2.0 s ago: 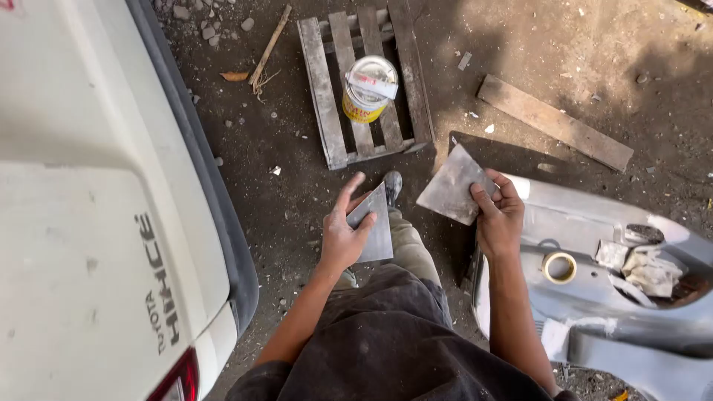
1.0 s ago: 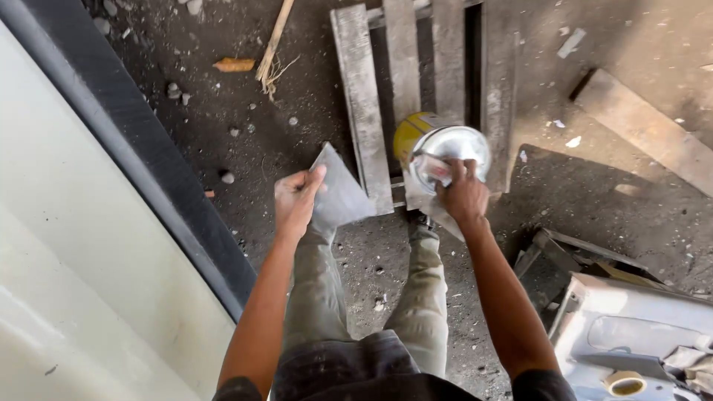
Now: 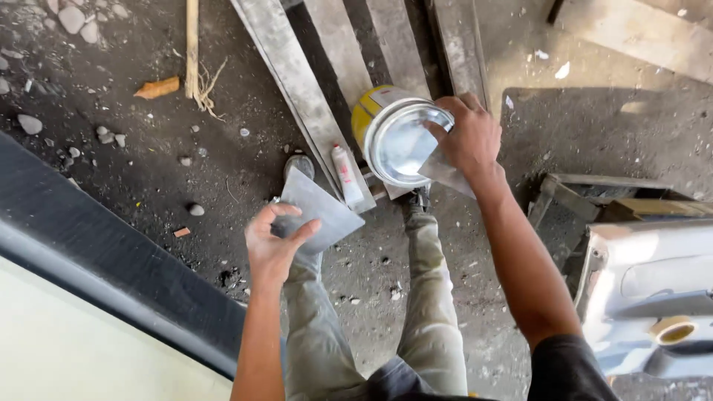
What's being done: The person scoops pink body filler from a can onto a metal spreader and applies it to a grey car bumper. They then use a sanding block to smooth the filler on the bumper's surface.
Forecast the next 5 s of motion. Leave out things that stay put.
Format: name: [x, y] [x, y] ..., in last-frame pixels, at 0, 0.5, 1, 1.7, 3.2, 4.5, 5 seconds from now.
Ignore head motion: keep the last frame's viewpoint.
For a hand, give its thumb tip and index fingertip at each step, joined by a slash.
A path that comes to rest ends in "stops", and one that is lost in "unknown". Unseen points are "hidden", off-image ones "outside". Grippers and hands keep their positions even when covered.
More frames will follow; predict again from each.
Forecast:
large metal spreader: [315, 214] [352, 195] [357, 191] [424, 192] [340, 172] [358, 181] [325, 179]
small stained metal spreader: [446, 170] [553, 204] [451, 194] [467, 229] [432, 171] [403, 126] [400, 136]
round metal can lid: [410, 144] [526, 143] [460, 141] [460, 133] stops
left hand: [318, 226]/[299, 215] [349, 214]/[303, 163] [353, 200]/[351, 181] [433, 223]/[427, 216] [339, 178]/[340, 182] [347, 181]/[351, 165] [310, 181]/[319, 174]
right hand: [432, 121]/[442, 96] [549, 152]/[558, 147] [458, 160]/[466, 171] [472, 237]/[508, 191] [435, 180]/[430, 166] [401, 132]/[410, 125] [400, 140]/[404, 130]

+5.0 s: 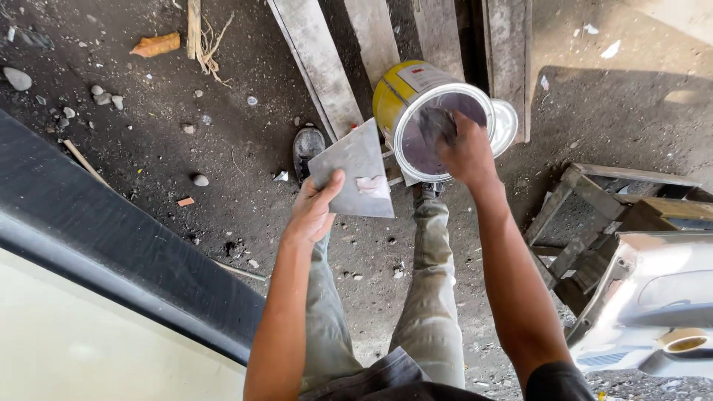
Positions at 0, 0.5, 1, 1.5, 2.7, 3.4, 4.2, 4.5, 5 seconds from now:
large metal spreader: [354, 174] [341, 170] [358, 142] [325, 160] [485, 253] [400, 216] [277, 220] [241, 227] [277, 284]
small stained metal spreader: [438, 126] [439, 125] [455, 124] [422, 123] [531, 226] [447, 188] [317, 172] [288, 177] [347, 220]
white hardener tube with red tip: [363, 147] [363, 147] [363, 147] [363, 147] [363, 147] [363, 147] [363, 147] [366, 142] [424, 274]
round metal can lid: [502, 125] [502, 125] [502, 125] [502, 125] [502, 125] [499, 126] [455, 121] [441, 136] [441, 136]
left hand: [339, 177]/[348, 167] [337, 187]/[340, 176] [358, 154]/[359, 143] [329, 177]/[328, 166] [478, 250]/[481, 236] [385, 221]/[382, 210] [259, 228]/[263, 219] [224, 236]/[223, 224] [264, 285]/[273, 254]
right hand: [438, 132]/[442, 119] [438, 135]/[444, 122] [473, 140]/[453, 111] [444, 127]/[428, 118] [547, 232]/[540, 211] [503, 154]/[501, 153] [421, 178]/[426, 162] [352, 152]/[376, 123] [417, 280]/[449, 248]

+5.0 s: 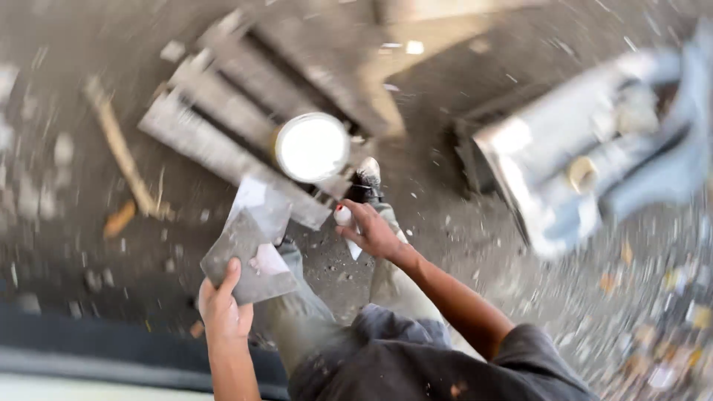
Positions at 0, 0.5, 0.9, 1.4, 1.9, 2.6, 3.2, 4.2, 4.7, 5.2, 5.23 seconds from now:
large metal spreader: [245, 262] [456, 272] [617, 306] [709, 333] outside outside outside outside [468, 329] [353, 340] [353, 338]
small stained metal spreader: [262, 207] [488, 241] [648, 282] outside outside outside outside outside [485, 275] [344, 291] [344, 290]
white hardener tube with red tip: [348, 226] [525, 289] [640, 322] outside outside outside outside outside [513, 221] [331, 159] [330, 157]
left hand: [235, 263]/[235, 249] [457, 268]/[448, 253] [629, 303]/[613, 282] outside/[708, 311] outside outside outside outside [464, 340]/[452, 315] [344, 351]/[337, 338] [344, 350]/[337, 337]
right hand: [340, 229]/[343, 198] [533, 300]/[545, 283] [648, 332]/[673, 324] outside [710, 339]/outside [711, 342]/outside [710, 313]/outside [712, 294]/[712, 293] [510, 213]/[514, 200] [330, 142]/[340, 137] [332, 142]/[342, 136]

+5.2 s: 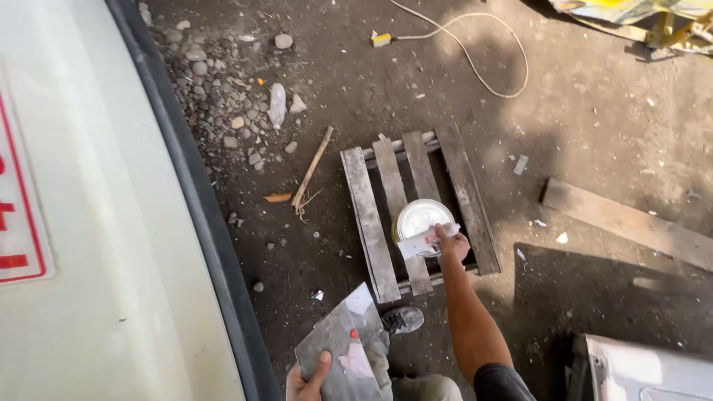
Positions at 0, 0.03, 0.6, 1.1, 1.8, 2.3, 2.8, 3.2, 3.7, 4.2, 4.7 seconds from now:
large metal spreader: [338, 356] [338, 356] outside outside outside outside outside outside outside outside outside
small stained metal spreader: [363, 312] [364, 311] [511, 360] outside outside outside outside outside outside outside outside
left hand: [325, 354]/[328, 344] [325, 354]/[328, 345] [430, 388]/[441, 367] outside/[503, 400] outside outside outside outside outside outside outside
right hand: [437, 225]/[446, 230] [437, 226]/[448, 230] [541, 347]/[501, 324] outside outside outside outside outside outside outside outside

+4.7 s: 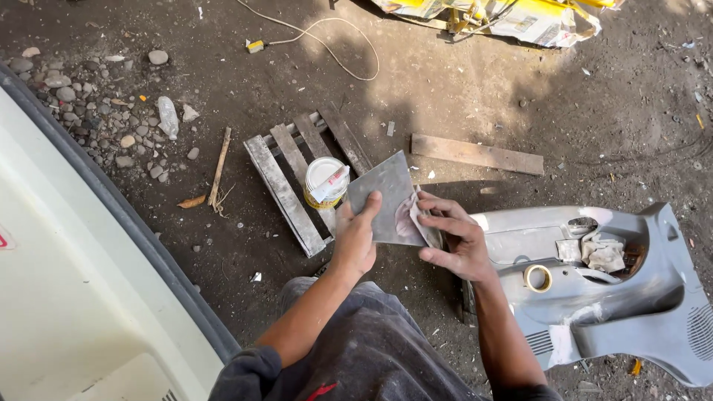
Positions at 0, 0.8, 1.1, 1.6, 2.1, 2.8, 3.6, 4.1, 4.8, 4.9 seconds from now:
large metal spreader: [385, 203] [435, 211] [435, 215] [423, 210] [421, 208] [425, 208] [409, 215] [447, 212] [447, 217] [455, 221]
small stained metal spreader: [428, 223] [464, 245] [481, 248] [468, 249] [446, 242] [446, 242] [510, 235] [488, 242] [518, 249] [547, 255]
left hand: [376, 194]/[380, 188] [432, 209]/[430, 207] [433, 206]/[432, 204] [417, 208]/[418, 207] [418, 206]/[418, 207] [422, 210]/[427, 200] [400, 207]/[404, 211] [443, 209]/[443, 207] [439, 206]/[446, 208] [445, 212]/[451, 215]
right hand: [424, 252]/[423, 221] [460, 274]/[458, 245] [459, 280]/[456, 254] [463, 282]/[463, 255] [441, 277]/[434, 251] [428, 267]/[426, 240] [475, 265]/[474, 234] [484, 264]/[492, 234] [497, 287]/[497, 255] [506, 280]/[512, 254]

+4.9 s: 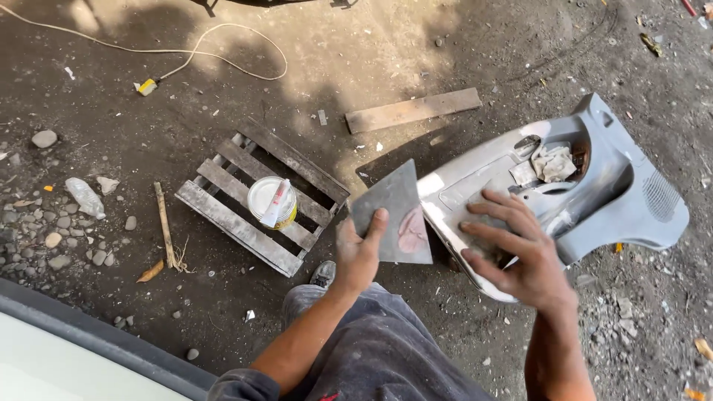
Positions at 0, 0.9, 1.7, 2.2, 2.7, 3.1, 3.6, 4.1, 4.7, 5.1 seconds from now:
large metal spreader: [393, 217] [391, 216] [383, 200] [389, 210] [399, 210] [383, 216] [386, 203] [369, 217] [388, 214] [373, 220]
small stained metal spreader: [488, 223] [447, 241] [445, 250] [449, 233] [438, 228] [443, 237] [413, 250] [459, 217] [407, 246] [446, 227]
left hand: [380, 214]/[388, 211] [375, 206]/[384, 201] [378, 205]/[378, 195] [383, 204]/[383, 200] [391, 209]/[393, 210] [367, 204]/[373, 200] [386, 213]/[387, 195] [354, 210]/[363, 204] [384, 219]/[379, 226] [360, 210]/[368, 209]
right hand: [460, 261]/[455, 234] [434, 274]/[431, 239] [426, 283]/[422, 257] [438, 280]/[425, 252] [430, 271]/[419, 244] [435, 271]/[427, 241] [413, 282]/[398, 258] [443, 254]/[430, 232] [417, 272]/[400, 245] [436, 272]/[425, 241]

